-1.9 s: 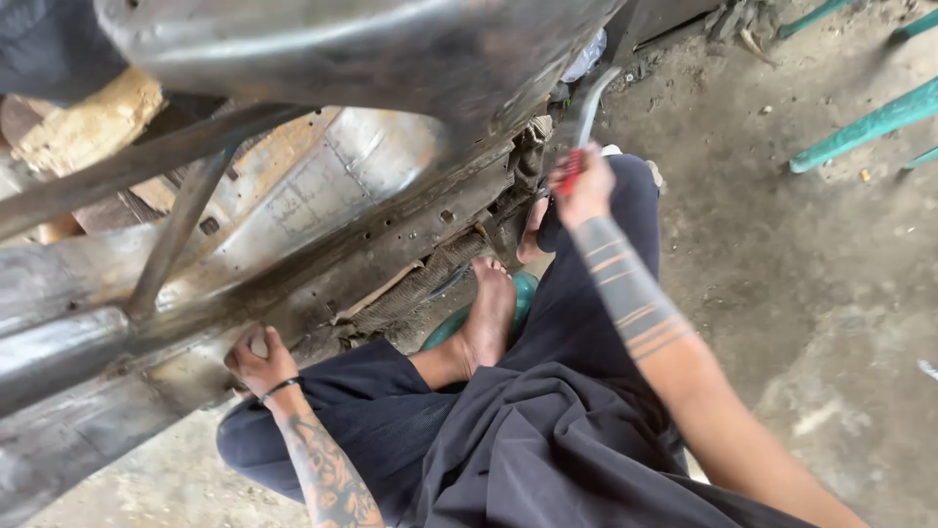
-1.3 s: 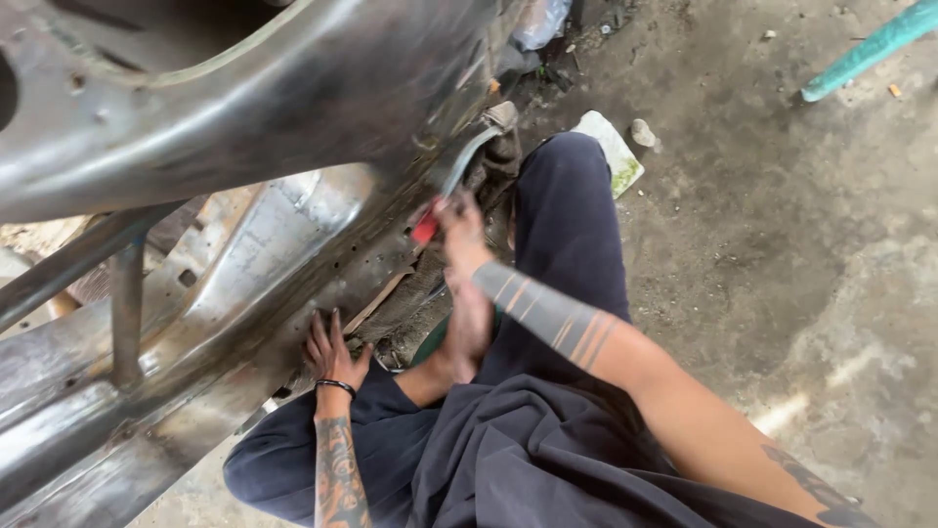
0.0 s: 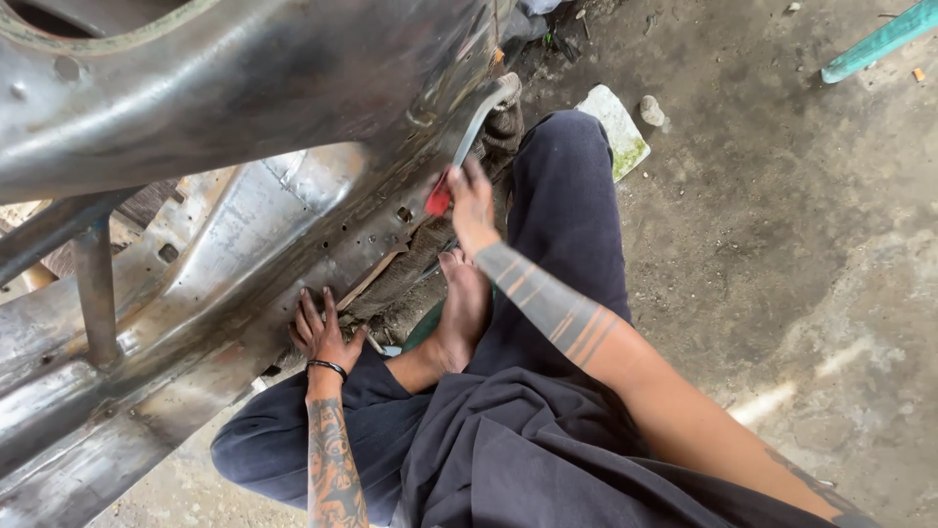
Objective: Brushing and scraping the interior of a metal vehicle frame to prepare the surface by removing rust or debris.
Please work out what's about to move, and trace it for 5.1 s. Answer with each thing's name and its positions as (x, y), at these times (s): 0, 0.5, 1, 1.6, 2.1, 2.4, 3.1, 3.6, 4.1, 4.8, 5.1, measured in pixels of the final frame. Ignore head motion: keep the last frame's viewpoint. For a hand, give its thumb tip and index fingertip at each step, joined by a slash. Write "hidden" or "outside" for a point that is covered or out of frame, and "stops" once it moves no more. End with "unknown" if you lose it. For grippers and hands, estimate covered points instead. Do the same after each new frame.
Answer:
wire brush with red handle: (465, 147) (486, 124) (455, 159) (480, 136) (431, 192) (443, 159) (419, 188) (398, 219) (407, 213) (413, 180) (410, 203)
right hand: (456, 169)/(454, 154) (474, 141)/(477, 129) (431, 180)/(443, 172) (466, 145)/(469, 148) (420, 197)/(430, 199) (430, 162)/(439, 166) (401, 202)/(406, 204) (385, 236)/(392, 235) (392, 235)/(400, 233) (396, 189)/(401, 191) (389, 220)/(398, 219)

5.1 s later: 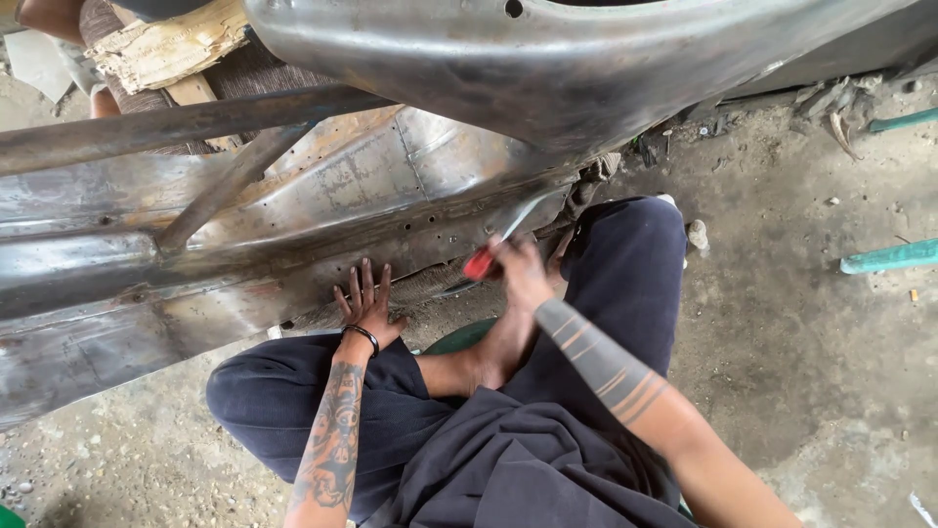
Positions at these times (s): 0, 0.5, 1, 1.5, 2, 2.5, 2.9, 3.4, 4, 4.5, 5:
wire brush with red handle: (511, 227) (536, 213) (497, 232) (486, 252) (406, 260) (553, 211) (535, 217) (351, 257) (601, 202) (378, 252) (506, 219)
left hand: (409, 320)/(388, 266) (408, 320)/(390, 266) (408, 317)/(391, 265) (412, 316)/(393, 265) (389, 299)/(354, 269) (386, 297)/(356, 273) stops
right hand: (488, 234)/(491, 237) (520, 214)/(518, 221) (486, 244)/(482, 249) (481, 263)/(480, 264) (404, 262)/(419, 251) (565, 228)/(573, 207) (542, 230)/(549, 216) (351, 263)/(356, 244) (608, 220)/(620, 207) (375, 260)/(381, 244) (513, 232)/(523, 217)

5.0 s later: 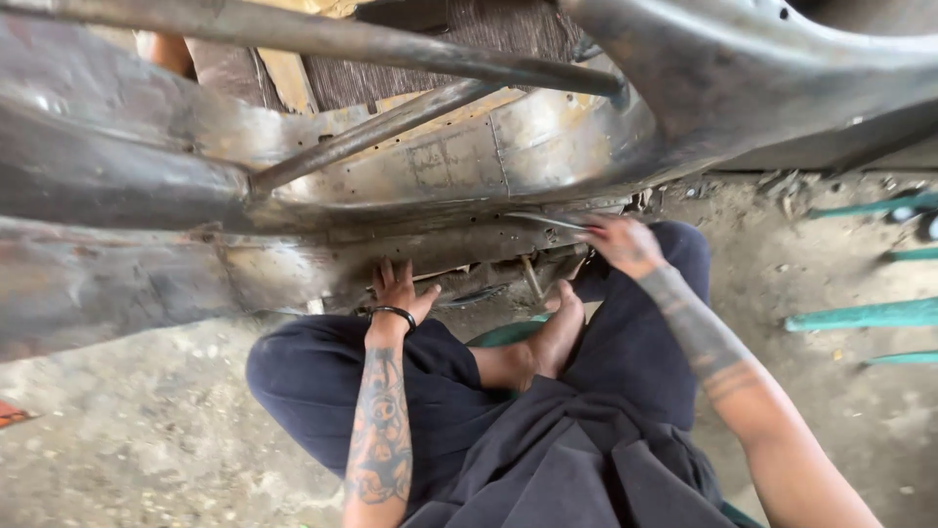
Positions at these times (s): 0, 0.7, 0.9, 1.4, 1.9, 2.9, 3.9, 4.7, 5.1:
wire brush with red handle: (566, 224) (473, 233) (433, 242) (476, 197) (471, 231) (469, 156) (489, 240) (528, 240) (465, 215)
right hand: (573, 236)/(581, 225) (477, 247)/(483, 230) (439, 252)/(452, 239) (481, 210)/(472, 222) (472, 240)/(462, 253) (470, 169)/(457, 197) (492, 246)/(497, 268) (530, 257)/(531, 263) (471, 229)/(477, 221)

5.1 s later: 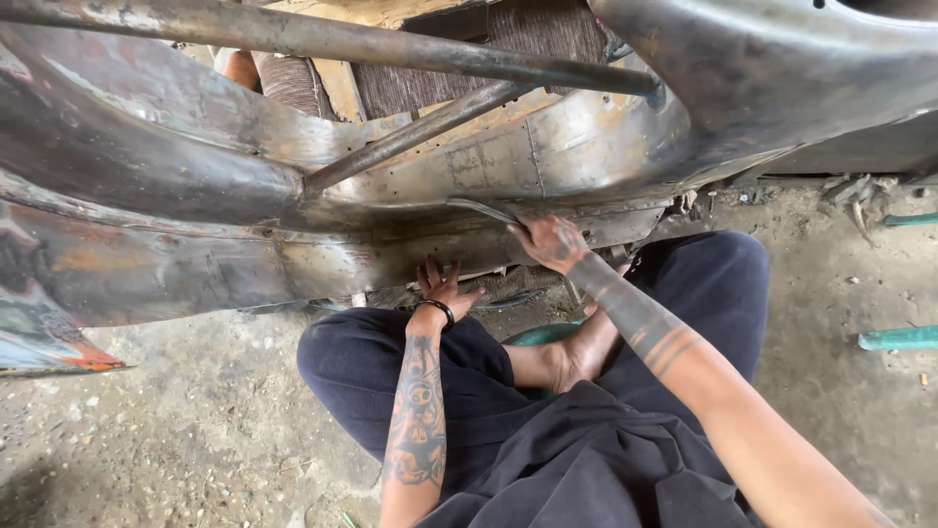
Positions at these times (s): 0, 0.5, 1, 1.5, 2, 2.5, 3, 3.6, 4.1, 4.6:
wire brush with red handle: (506, 219) (599, 229) (544, 220) (539, 224) (554, 224) (564, 227) (563, 226) (551, 227) (543, 234) (537, 241)
right hand: (511, 231)/(518, 225) (602, 242)/(608, 236) (546, 236)/(552, 219) (544, 238)/(549, 229) (558, 241)/(558, 231) (566, 241)/(573, 237) (563, 239)/(569, 225) (554, 240)/(560, 230) (548, 245)/(554, 260) (551, 254)/(549, 261)

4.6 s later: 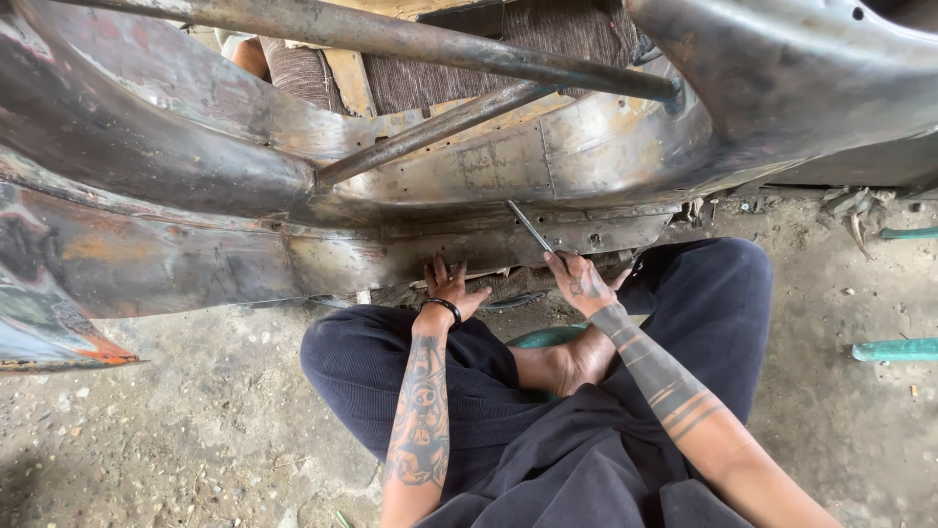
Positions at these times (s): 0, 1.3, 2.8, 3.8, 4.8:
wire brush with red handle: (542, 243) (537, 246) (535, 245) (522, 244) (531, 256)
right hand: (557, 257)/(554, 264) (546, 258)/(539, 267) (541, 256)/(533, 264) (529, 258)/(526, 254) (539, 270)/(529, 258)

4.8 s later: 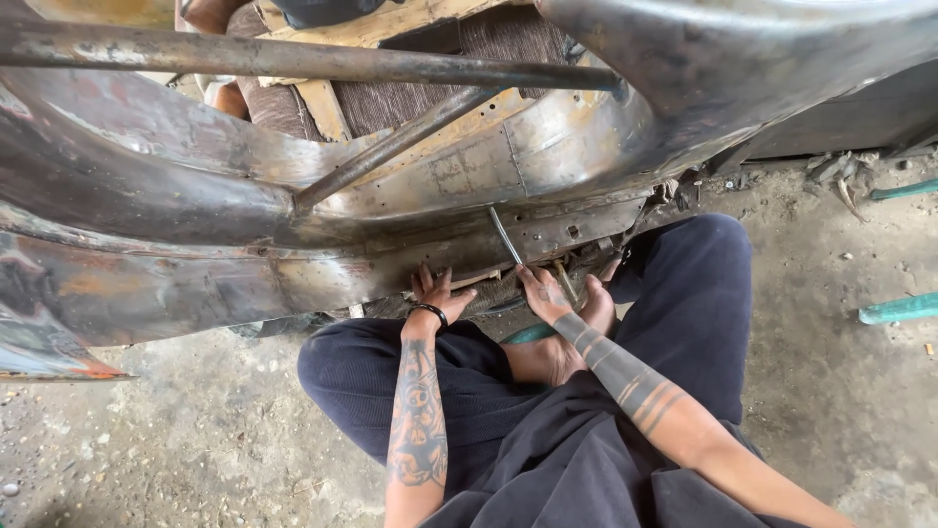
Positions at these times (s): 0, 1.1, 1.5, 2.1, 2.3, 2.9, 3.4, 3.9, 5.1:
wire brush with red handle: (514, 254) (508, 247) (516, 253) (597, 223) (608, 220) (594, 214) (587, 217) (565, 229) (522, 224)
left hand: (475, 290)/(448, 270) (476, 289)/(448, 269) (475, 289)/(449, 269) (472, 284)/(446, 251) (476, 271)/(450, 228) (503, 250)/(463, 214) (502, 243)/(504, 203) (353, 132)/(352, 174) (353, 140)/(356, 187)
right hand: (523, 266)/(514, 256) (515, 252)/(515, 271) (524, 260)/(521, 286) (605, 231)/(593, 252) (616, 229)/(600, 248) (604, 223)/(590, 246) (596, 226)/(585, 249) (572, 240)/(573, 246) (526, 234)/(527, 236)

